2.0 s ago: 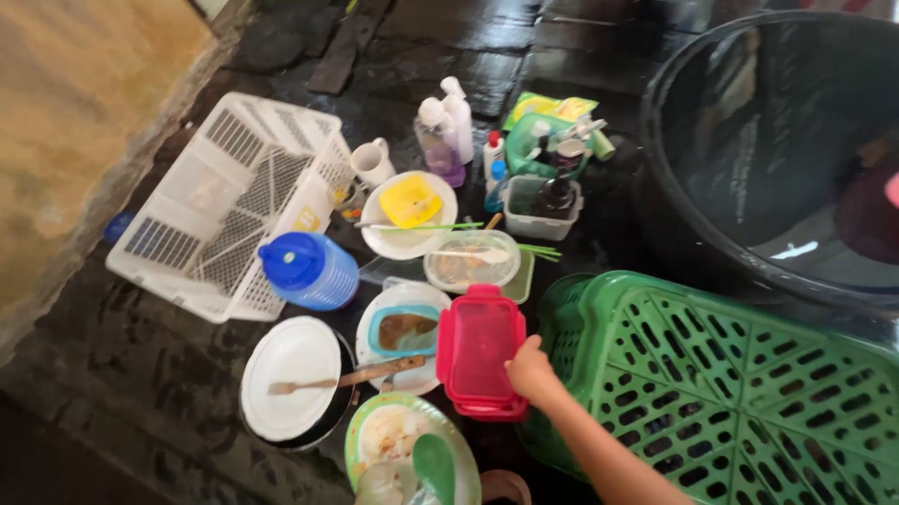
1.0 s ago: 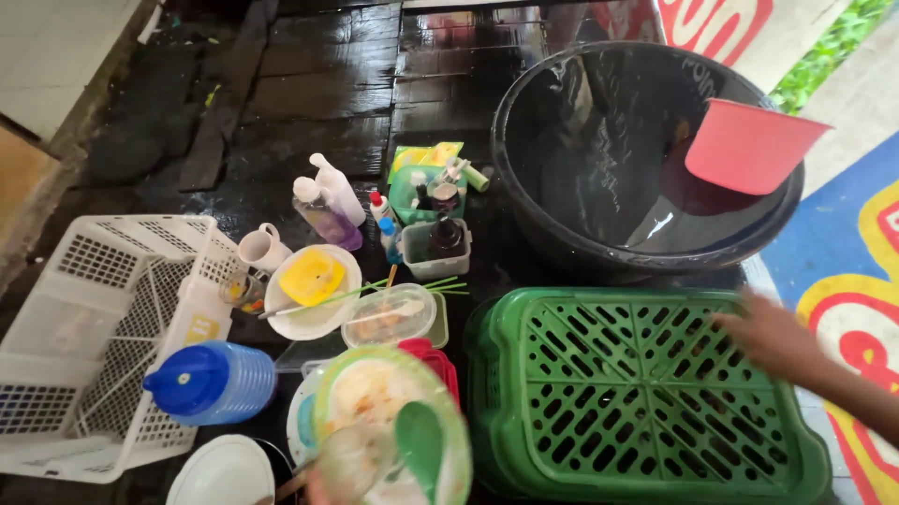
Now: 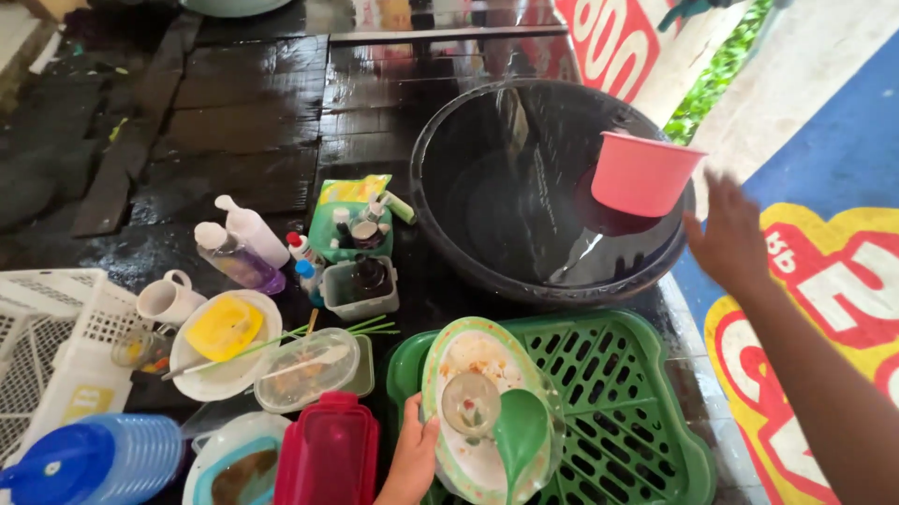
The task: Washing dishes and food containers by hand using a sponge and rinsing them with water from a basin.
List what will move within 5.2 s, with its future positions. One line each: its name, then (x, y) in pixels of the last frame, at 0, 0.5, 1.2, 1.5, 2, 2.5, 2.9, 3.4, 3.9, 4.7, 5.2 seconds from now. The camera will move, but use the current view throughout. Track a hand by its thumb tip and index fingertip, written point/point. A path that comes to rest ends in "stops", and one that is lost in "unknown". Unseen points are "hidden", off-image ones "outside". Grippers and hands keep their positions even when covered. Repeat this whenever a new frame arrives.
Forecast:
green plastic ladle: (521, 429) (532, 454) (530, 443) stops
clear drinking glass: (471, 404) (493, 430) (500, 414) stops
pink water dipper: (643, 174) (624, 172) (507, 224) (511, 217) (550, 224) (515, 278) (528, 244) (591, 201) (598, 120) stops
left hand: (433, 418)/(430, 396) (439, 425)/(421, 402) (500, 370)/(472, 341) (500, 353)/(481, 333) (518, 320)/(523, 318) (530, 340)/(525, 329) (522, 326)/(523, 323) (385, 284)/(382, 277) (361, 313)/(363, 278) (357, 302)/(360, 302) (357, 281)/(355, 268)
right hand: (684, 222)/(706, 182) (622, 204)/(616, 205) (547, 191)/(569, 205) (563, 202)/(565, 209) (604, 214)/(610, 220) (583, 265)/(591, 281) (592, 241)/(593, 249) (618, 221)/(611, 231) (545, 279)/(547, 288) (451, 288)/(455, 301) (390, 278)/(388, 269)

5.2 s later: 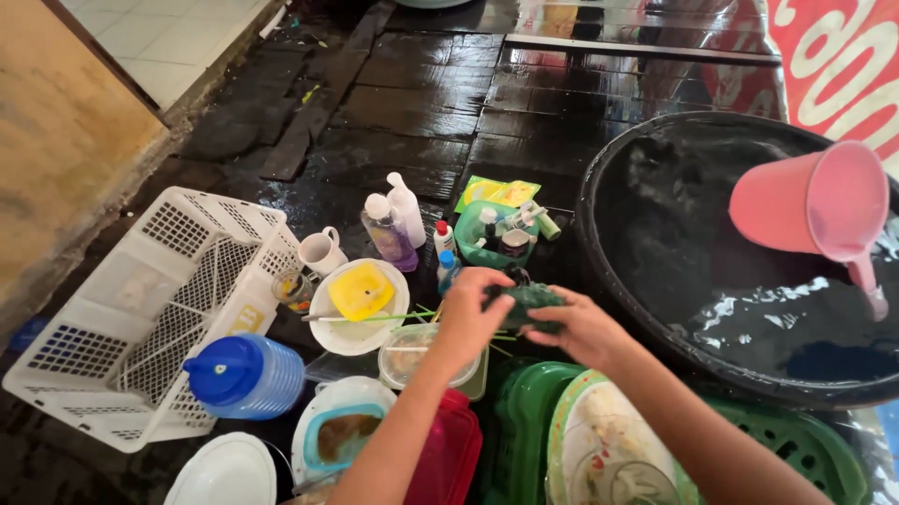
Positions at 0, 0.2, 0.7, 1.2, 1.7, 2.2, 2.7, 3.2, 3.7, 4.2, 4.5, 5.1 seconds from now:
clear drinking glass: (635, 485) (635, 485) (635, 485) (634, 496) outside (641, 486) (708, 474) (710, 435) (710, 421) (719, 428) (826, 462) outside
dark green scouring sponge: (525, 304) (559, 291) (519, 283) (519, 292) (539, 271) (699, 442) (739, 476) (715, 438) (706, 418) (713, 424) (853, 442) outside
left hand: (507, 301)/(508, 287) (458, 306)/(453, 293) (449, 335)/(448, 326) (470, 333)/(471, 322) outside/(630, 458) outside/(654, 453) (727, 463)/(710, 430) (713, 393)/(706, 397) (730, 359)/(720, 375) (736, 373)/(703, 376) (811, 458)/(817, 432) outside/(847, 503)
right hand: (535, 305)/(532, 294) (546, 282)/(553, 288) (503, 273)/(512, 274) (506, 281)/(509, 284) (528, 272)/(550, 290) (671, 383)/(687, 416) (695, 489)/(688, 472) (678, 474)/(682, 421) (701, 465)/(701, 438) (712, 467)/(721, 461) (791, 457)/(812, 464) (863, 441)/(852, 457)

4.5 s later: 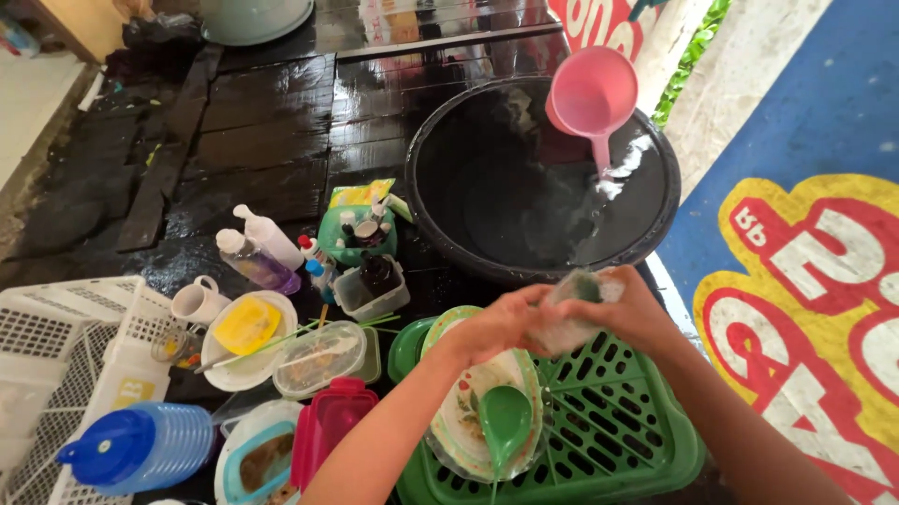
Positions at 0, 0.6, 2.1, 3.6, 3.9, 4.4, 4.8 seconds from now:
clear drinking glass: (573, 311) (597, 342) (603, 354) hidden hidden (588, 364) (588, 364)
dark green scouring sponge: (580, 290) (628, 294) (621, 321) hidden hidden hidden (503, 327)
glass mug with orange and yellow print: (173, 344) (173, 344) (173, 344) (173, 344) (183, 333) (208, 320) (501, 386)
left hand: (556, 311)/(571, 294) (613, 359)/(608, 336) (592, 330)/(585, 325) (200, 328)/(163, 331) (215, 334)/(202, 342) (206, 312)/(211, 319) (487, 343)/(508, 355)
right hand: (546, 316)/(567, 317) (596, 289)/(596, 302) (600, 315)/(607, 325) unknown

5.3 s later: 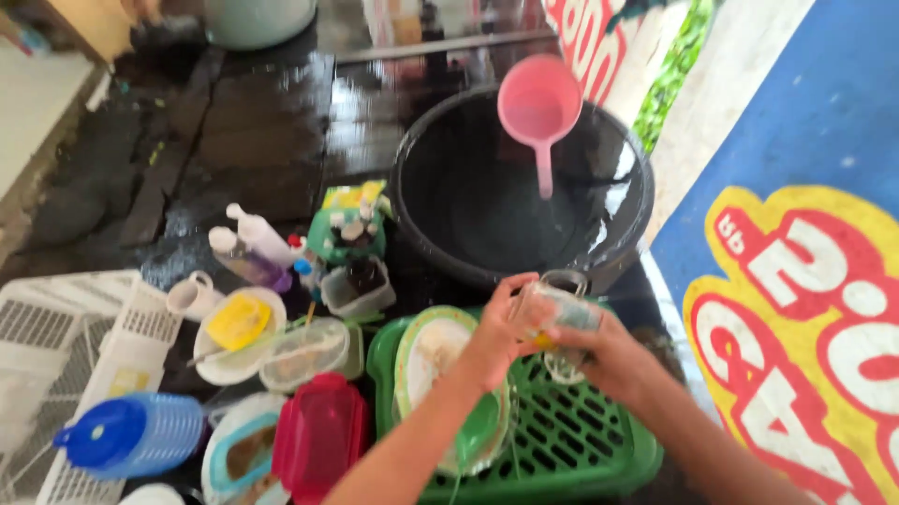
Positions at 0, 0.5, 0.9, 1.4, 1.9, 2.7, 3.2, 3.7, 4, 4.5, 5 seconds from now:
dark green scouring sponge: (579, 320) (565, 329) (571, 330) hidden hidden hidden hidden hidden (558, 321) (547, 340) (537, 319)
glass mug with orange and yellow print: (558, 314) (559, 321) (570, 331) (565, 326) (567, 325) (547, 337) (552, 330) (543, 331) (550, 323) (543, 331) (541, 310)
left hand: (547, 309)/(537, 281) (560, 307)/(550, 281) (573, 326)/(561, 287) (561, 303)/(552, 289) (543, 285)/(555, 285) (521, 283)/(535, 286) (530, 286)/(539, 281) (516, 280)/(519, 302) (525, 303)/(520, 285) (521, 309)/(527, 306) (397, 242)/(377, 261)
right hand: (547, 335)/(538, 307) (557, 375)/(536, 340) (553, 398)/(545, 353) (547, 364)/(535, 336) (559, 346)/(543, 321) (504, 387)/(505, 340) (542, 362)/(533, 352) (528, 367)/(525, 348) (531, 338)/(530, 324) (525, 369)/(532, 352) (519, 340)/(528, 317)

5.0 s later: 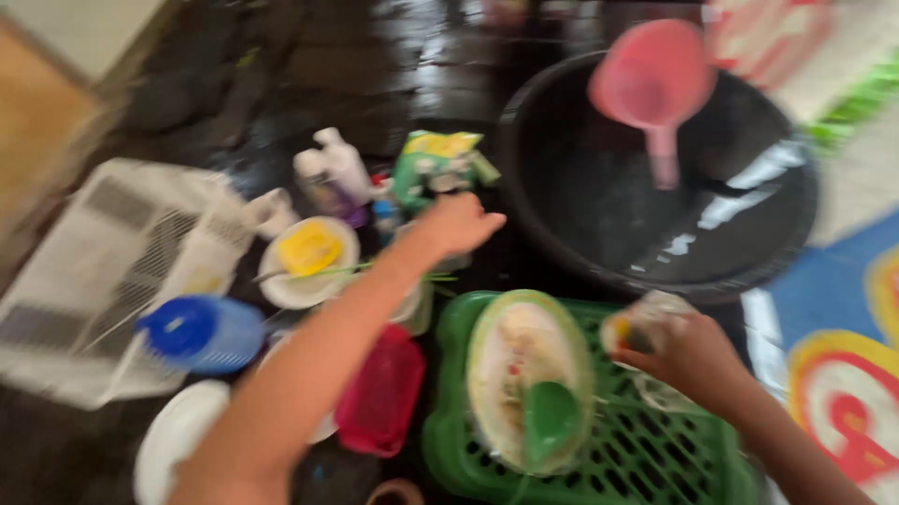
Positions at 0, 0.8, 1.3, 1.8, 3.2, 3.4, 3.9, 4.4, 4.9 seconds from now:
dark green scouring sponge: (641, 338) hidden hidden (646, 331) (670, 382) (692, 414) (702, 448) hidden hidden
glass mug with orange and yellow print: (646, 328) (623, 336) stops
white ceramic mug: (270, 213) (264, 203) (270, 186) (367, 262) (694, 363) (727, 398) (770, 406) (748, 399) (733, 404)
left hand: (503, 217)/(472, 232) (268, 237)/(274, 225) (271, 218)/(274, 220) (345, 316)/(352, 316) (629, 301)/(684, 301) (660, 322)/(698, 339) (685, 328)/(689, 346) (674, 324)/(669, 337) (688, 322)/(686, 333)

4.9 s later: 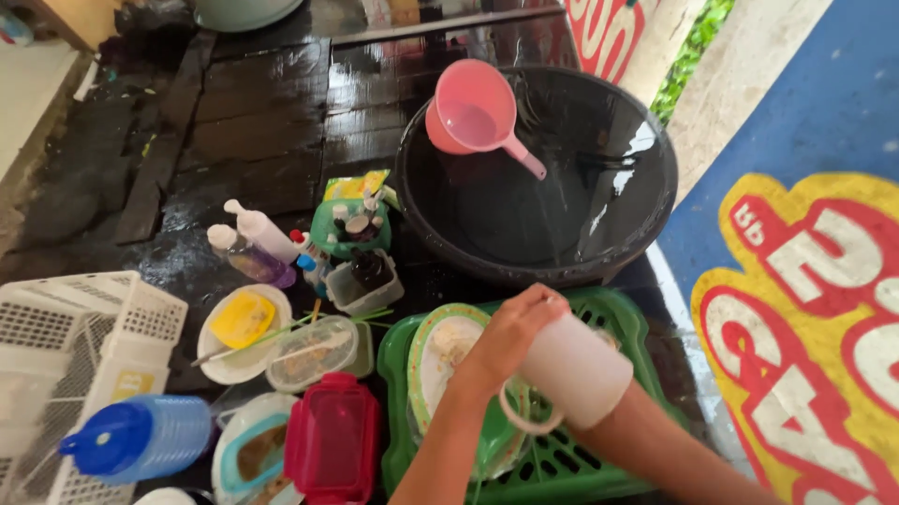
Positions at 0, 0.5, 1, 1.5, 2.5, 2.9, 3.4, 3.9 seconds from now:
dark green scouring sponge: hidden hidden hidden hidden (559, 383) (636, 333) (586, 382) hidden
white ceramic mug: (575, 369) (577, 362) (580, 362) (578, 343) (534, 331) (497, 324) (548, 336) (593, 356)
left hand: (563, 304)/(569, 313) (562, 300)/(577, 310) (568, 296)/(580, 301) (563, 287)/(573, 279) (506, 302)/(536, 281) (455, 294)/(503, 274) (524, 296)/(543, 284) (569, 318)/(581, 325)
right hand: (565, 439)/(550, 391) (572, 416)/(562, 375) (556, 390)/(561, 324) (556, 367)/(579, 320) (531, 395)/(537, 374) (634, 367)/(650, 330) (600, 379)/(582, 330) (595, 400)/(615, 357)

